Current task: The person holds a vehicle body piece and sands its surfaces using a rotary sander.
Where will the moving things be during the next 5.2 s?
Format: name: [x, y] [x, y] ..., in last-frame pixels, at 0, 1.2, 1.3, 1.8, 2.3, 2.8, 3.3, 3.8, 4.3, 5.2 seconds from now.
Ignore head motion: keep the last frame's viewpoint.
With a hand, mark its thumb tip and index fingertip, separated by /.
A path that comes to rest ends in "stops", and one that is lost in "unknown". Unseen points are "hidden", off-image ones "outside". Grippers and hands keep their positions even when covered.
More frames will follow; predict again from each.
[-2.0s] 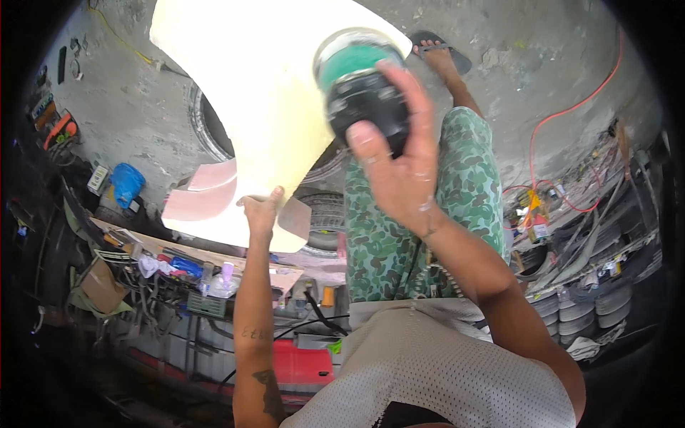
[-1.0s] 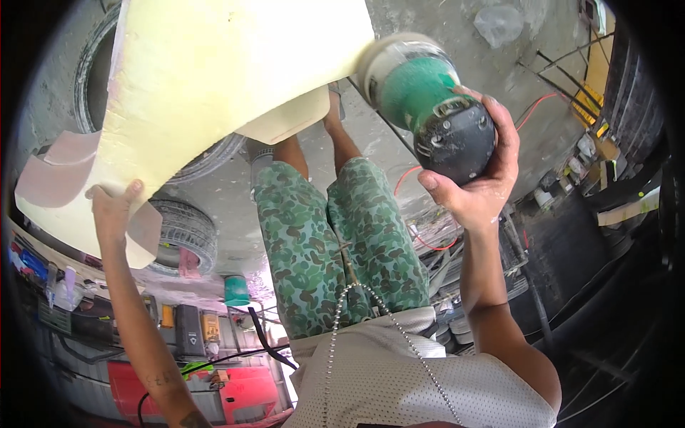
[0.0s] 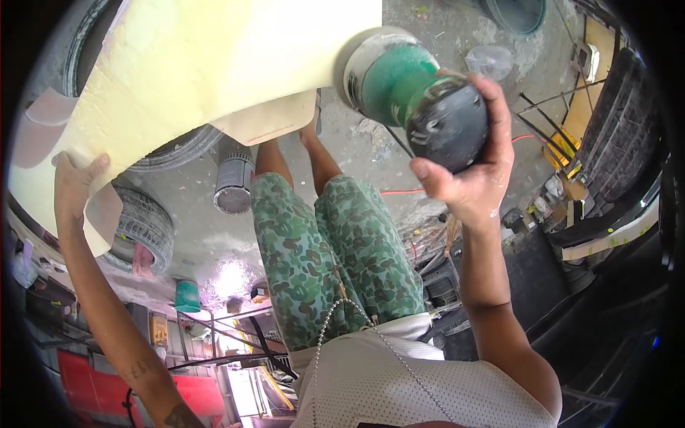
green and black rotary sander: [417, 98] [425, 17] [427, 62] [408, 73] [349, 169] [370, 112] [380, 103] [371, 86] [262, 144] hidden
pale yellow car fender panel: [171, 73] [181, 66] [177, 65] [175, 76] [179, 70] [184, 51] [187, 42] [188, 77] [193, 91] [231, 79]
left hand: [104, 154]/[86, 159] [107, 150]/[87, 155] [108, 150]/[85, 155] [111, 147]/[91, 151] [108, 152]/[85, 153] [111, 156]/[88, 159] [114, 154]/[89, 158] [125, 153]/[102, 149] [69, 170]/[47, 168] [113, 175]/[57, 170]
right hand: [413, 157]/[473, 66] [412, 50]/outside [414, 92]/[460, 19] [423, 117]/[450, 51] [336, 222]/[369, 162] [311, 171]/[394, 92] [310, 162]/[411, 90] [326, 166]/[410, 57] [239, 225]/[261, 124] unknown

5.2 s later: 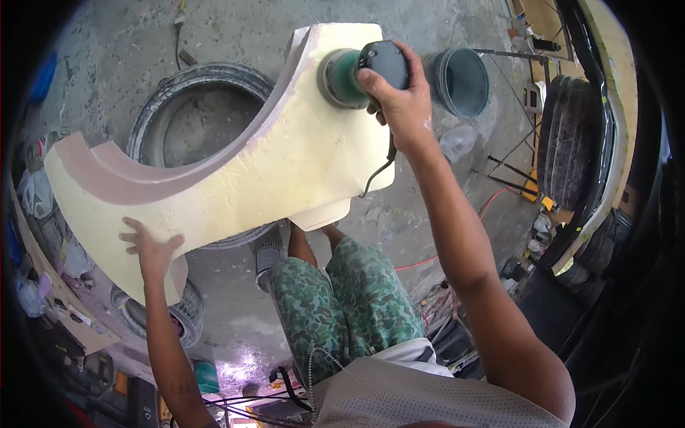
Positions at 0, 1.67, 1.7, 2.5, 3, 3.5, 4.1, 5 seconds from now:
green and black rotary sander: [362, 75] [365, 29] [361, 30] [339, 81] [357, 22] [336, 49] [344, 34] [338, 115]
pale yellow car fender panel: [268, 182] [247, 190] [248, 190] [250, 190] [249, 190] [249, 188] [249, 191] hidden
right hand: [361, 75]/[387, 49] [365, 13]/outside [365, 13]/outside [341, 94]/[358, 50] [359, 9]/outside [334, 52]/[358, 15] [343, 29]/[367, 4] [335, 139]/[357, 91]

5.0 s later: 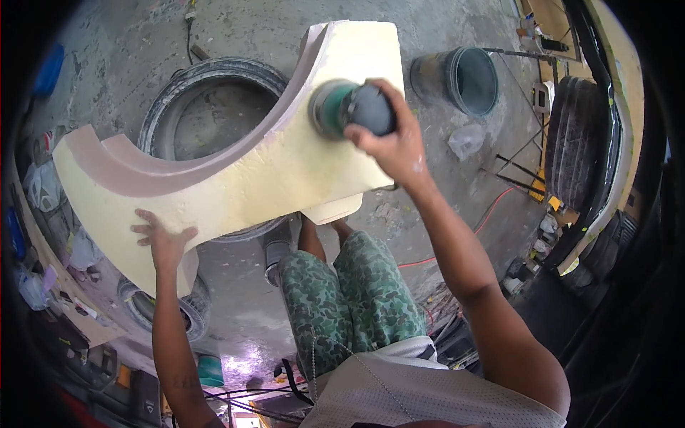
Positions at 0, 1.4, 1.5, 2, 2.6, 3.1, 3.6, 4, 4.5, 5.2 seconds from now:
green and black rotary sander: [351, 110] [300, 105] [305, 90] [332, 49] [340, 18] [329, 62] [278, 202] [321, 165] [329, 70] [334, 33]
pale yellow car fender panel: hidden [239, 201] [236, 200] [239, 196] [242, 192] [244, 189] [250, 176] [254, 189] [248, 190] [260, 188]
right hand: [348, 134]/[369, 87] [267, 128]/[305, 86] [276, 107]/[314, 69] [300, 52]/[336, 30] [309, 16]/[347, 0] [305, 73]/[333, 50] [263, 248]/[275, 200] [313, 198]/[329, 152] [326, 76]/[343, 54] [334, 30]/[346, 17]

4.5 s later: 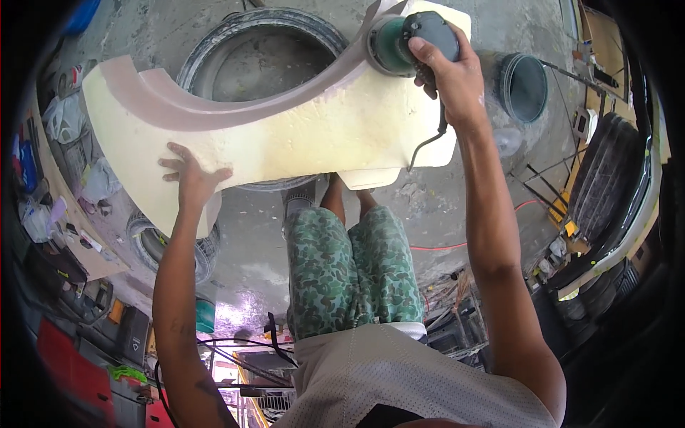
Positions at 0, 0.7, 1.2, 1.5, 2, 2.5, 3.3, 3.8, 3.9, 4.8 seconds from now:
green and black rotary sander: [410, 43] [419, 10] [396, 80] [429, 20] [406, 168] [323, 158] [286, 163] [336, 154] [294, 149] [300, 170]
pale yellow car fender panel: [289, 141] [302, 142] [302, 140] [303, 134] [303, 127] [305, 118] [284, 134] [279, 139] [273, 141] [282, 137]
left hand: [226, 171]/[169, 148] [227, 170]/[169, 147] [227, 169]/[168, 145] [226, 167]/[167, 142] [216, 167]/[160, 140] [211, 166]/[154, 141] [206, 125]/[178, 116] stops
right hand: [410, 49]/[424, 31] [424, 7]/outside [391, 95]/[408, 66] [435, 9]/[443, 1] [395, 192]/[415, 157] [303, 190]/[317, 125] [285, 195]/[269, 156] [343, 175]/[347, 134] [311, 175]/[298, 132] [303, 201]/[292, 160]

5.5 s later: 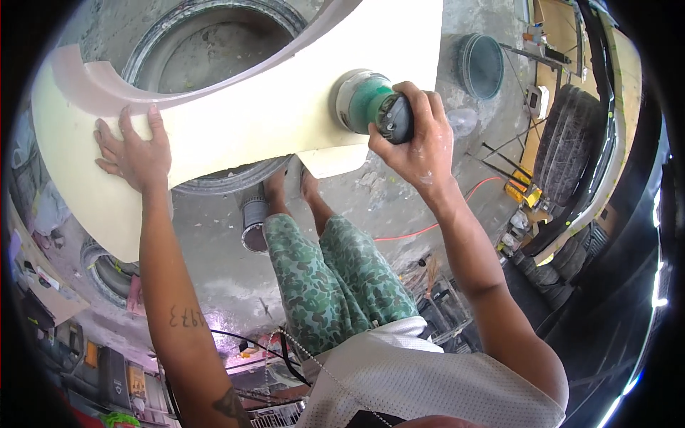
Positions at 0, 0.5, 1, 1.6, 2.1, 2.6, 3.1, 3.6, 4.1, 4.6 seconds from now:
green and black rotary sander: [375, 107] [411, 81] [403, 70] [363, 113] [373, 87] [395, 94] [384, 117] [379, 124] [368, 136] [358, 135]
pale yellow car fender panel: [268, 116] [267, 114] [267, 113] hidden hidden [265, 114] [255, 120] [252, 120] [246, 119] [236, 117]
right hand: [383, 118]/[401, 80] [416, 95]/[442, 67] [408, 80]/[434, 52] [371, 137]/[387, 93] [380, 113]/[406, 51] [400, 113]/[421, 70] [383, 138]/[414, 97] [360, 150]/[394, 106] [349, 162]/[386, 123] [330, 166]/[373, 117]

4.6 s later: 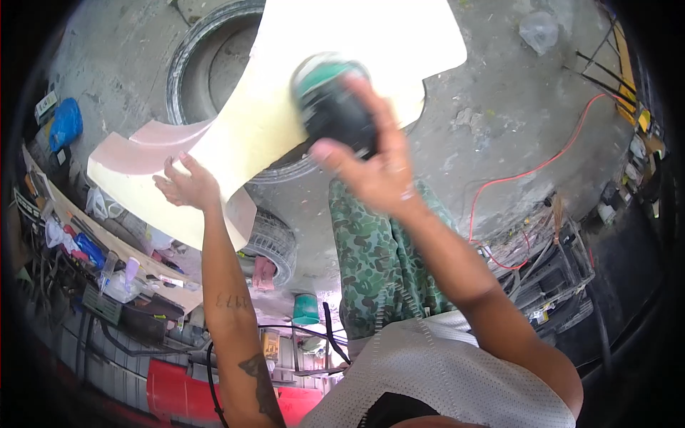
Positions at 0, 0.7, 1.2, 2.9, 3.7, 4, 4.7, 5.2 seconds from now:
green and black rotary sander: [333, 105] [351, 85] [322, 107] [335, 88] [257, 147] [285, 124] [348, 55] [281, 134]
pale yellow car fender panel: [273, 112] [274, 113] [266, 121] [270, 119] [279, 93] [258, 117] [277, 116] [265, 110]
right hand: [314, 152]/[343, 75] [332, 120]/[382, 66] [309, 152]/[346, 85] [321, 136]/[380, 68] [270, 205]/[259, 147] [292, 182]/[303, 114] [343, 82]/[376, 14] [282, 184]/[262, 128]

